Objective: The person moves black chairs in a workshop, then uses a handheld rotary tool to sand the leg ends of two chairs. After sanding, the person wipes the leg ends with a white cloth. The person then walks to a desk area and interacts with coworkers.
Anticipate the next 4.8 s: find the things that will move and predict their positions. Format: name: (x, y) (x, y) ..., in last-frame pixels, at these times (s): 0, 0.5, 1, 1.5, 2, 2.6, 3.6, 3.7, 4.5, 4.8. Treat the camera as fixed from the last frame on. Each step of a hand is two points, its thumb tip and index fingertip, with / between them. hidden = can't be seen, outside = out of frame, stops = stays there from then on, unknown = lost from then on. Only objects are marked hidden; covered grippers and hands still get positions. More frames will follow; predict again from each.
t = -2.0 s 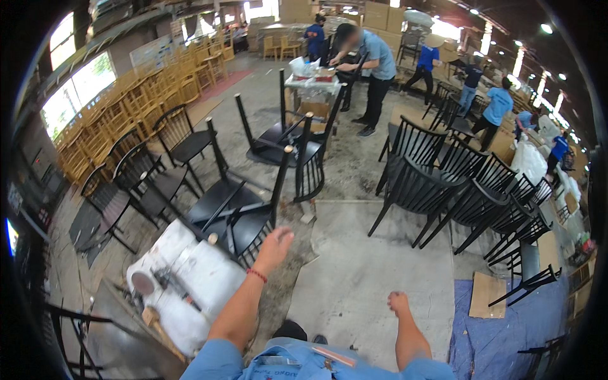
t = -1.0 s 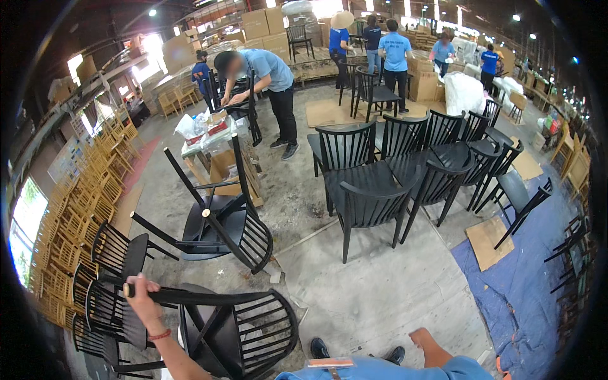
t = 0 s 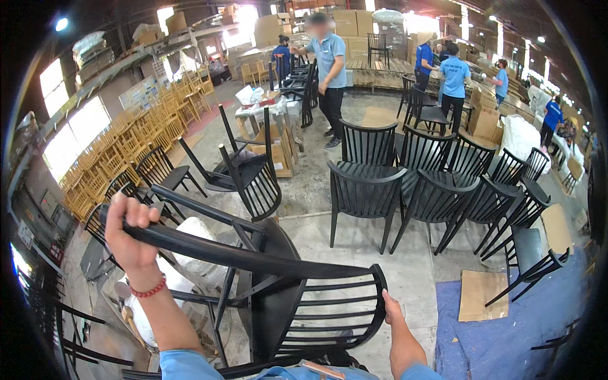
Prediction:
black spindle-back chair: (273, 293) (354, 316) (462, 278) (495, 261) (496, 252) (493, 259) stops
left hand: (116, 196)/(121, 209) (157, 251)/(160, 257) (353, 296)/(350, 302) (339, 349)/(333, 355) (383, 321)/(375, 317) unknown
right hand: (382, 289)/(376, 297) (430, 284)/(434, 289) (481, 254)/(483, 247) (502, 274)/(507, 270) (505, 275)/(515, 263) (403, 341)/(406, 347) (413, 278)/(412, 280) (426, 268)/(425, 270) (430, 282)/(429, 284) (431, 272)/(428, 277)

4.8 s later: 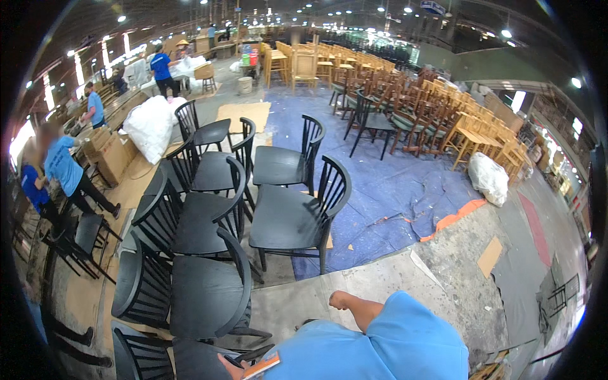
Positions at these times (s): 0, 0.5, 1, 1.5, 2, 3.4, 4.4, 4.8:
left hand: (239, 361)/(216, 351) (242, 359)/(220, 351) (249, 357)/(225, 350) (249, 357)/(226, 350) (249, 358)/(225, 353) (247, 358)/(224, 353) (359, 379)/outside (423, 377)/outside
right hand: (334, 302)/(335, 304) (453, 173)/(452, 178) (325, 258)/(327, 262) (306, 277)/(310, 281) (325, 302)/(331, 302) (318, 299)/(323, 301) (318, 309)/(315, 308) (333, 342)/(333, 342)

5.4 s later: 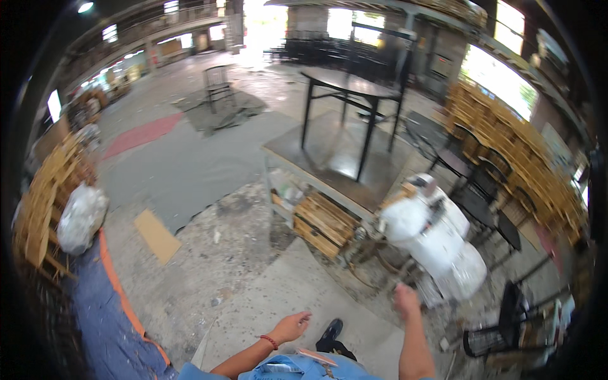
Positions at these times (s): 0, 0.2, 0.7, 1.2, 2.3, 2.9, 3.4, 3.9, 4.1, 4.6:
black spindle-back chair: (353, 88) (353, 88) (350, 83) (339, 84) (377, 150) (476, 263) (497, 269) (497, 258) (490, 261) (488, 266)
left hand: (308, 322)/(311, 314) (303, 289)/(305, 282) (271, 237)/(271, 237) (287, 83)/(284, 83) (307, 91)/(319, 96) (503, 111)/(497, 113) (567, 218)/(566, 217) (514, 243)/(514, 240) (492, 242)/(491, 237) (485, 233)/(484, 229)
right hand: (399, 285)/(397, 289) (411, 180)/(406, 183) (381, 97)/(385, 101) (378, 114)/(385, 110) (510, 147)/(483, 109) outside (438, 361)/(429, 360) (465, 327)/(458, 332) (500, 306)/(501, 314) (516, 284)/(517, 284)

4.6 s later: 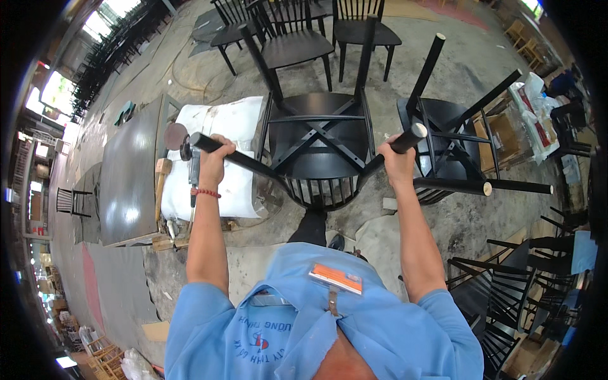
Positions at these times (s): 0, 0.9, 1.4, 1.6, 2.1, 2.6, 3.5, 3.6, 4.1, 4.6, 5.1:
grey handheld angle grinder: (193, 163) (193, 163) (193, 164) (197, 158) (197, 205) (324, 341) (284, 257) (261, 264) (266, 259) (260, 259) (378, 320)
left hand: (233, 147)/(226, 145) (297, 225)/(291, 219) (205, 193)/(196, 191) (212, 179)/(210, 183) (218, 254)/(222, 252) (274, 254)/(264, 235) (300, 233)/(295, 223) (300, 235)/(295, 224) (299, 237)/(297, 223) (299, 237)/(296, 224) (284, 242)/(282, 237)
right hand: (382, 148)/(386, 145) (422, 176)/(426, 168) (331, 291)/(333, 291) (312, 301)/(316, 301) (225, 279)/(252, 239) (346, 338)/(358, 297) (299, 262)/(328, 232) (284, 277)/(311, 249) (289, 270)/(316, 241) (283, 273)/(314, 246) (391, 304)/(414, 294)

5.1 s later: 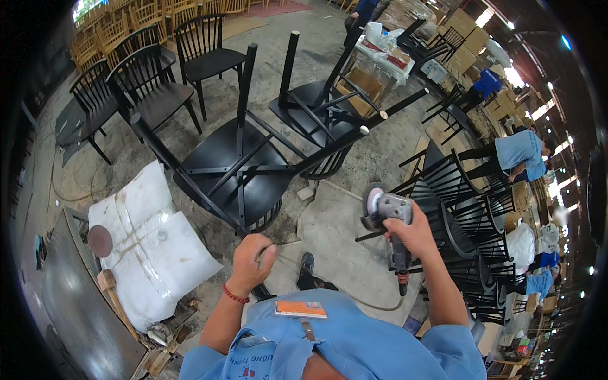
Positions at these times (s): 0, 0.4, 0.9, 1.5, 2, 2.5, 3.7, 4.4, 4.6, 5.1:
grey handheld angle grinder: (395, 228) (416, 185) (378, 160) (384, 166) (392, 162) (407, 126) (288, 55) (291, 49) (296, 49) (294, 57)
left hand: (275, 251)/(270, 249) (229, 251)/(224, 257) (351, 165)/(350, 154) (354, 170)/(352, 161) (355, 173)/(353, 164) (270, 112)/(254, 103) (272, 72)/(267, 65) stops
right hand: (387, 222)/(393, 208) (412, 184)/(416, 172) (380, 171)/(384, 151) (383, 174)/(395, 158) (387, 171)/(401, 158) (401, 123)/(404, 113) (277, 53)/(289, 47) (278, 46)/(292, 40) (284, 46)/(298, 37) (284, 51)/(298, 43)

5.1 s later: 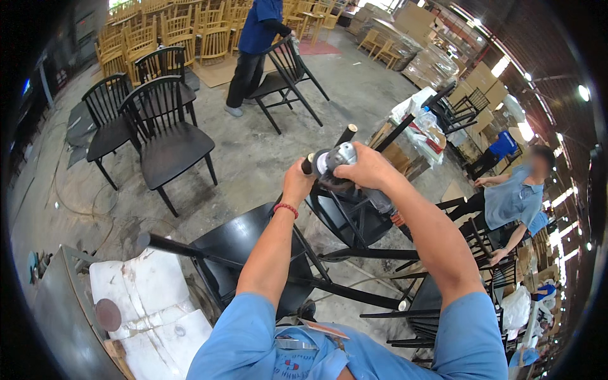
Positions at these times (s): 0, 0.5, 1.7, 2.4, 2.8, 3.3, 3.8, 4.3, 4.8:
grey handheld angle grinder: (351, 175) (265, 192) (169, 209) (160, 213) (170, 224) (421, 259) (413, 346) outside (150, 344)
left hand: (318, 170)/(310, 163) (191, 260)/(177, 269) (174, 224)/(168, 221) (172, 225)/(167, 222) (173, 223)/(168, 221) (172, 221)/(166, 221) outside/(335, 360) outside (176, 361)/(173, 359)
right hand: (343, 169)/(357, 151) (255, 195)/(257, 171) (165, 226)/(161, 185) (157, 232)/(150, 187) (164, 238)/(163, 197) (405, 266)/(403, 232) (423, 343)/(417, 328) outside outside

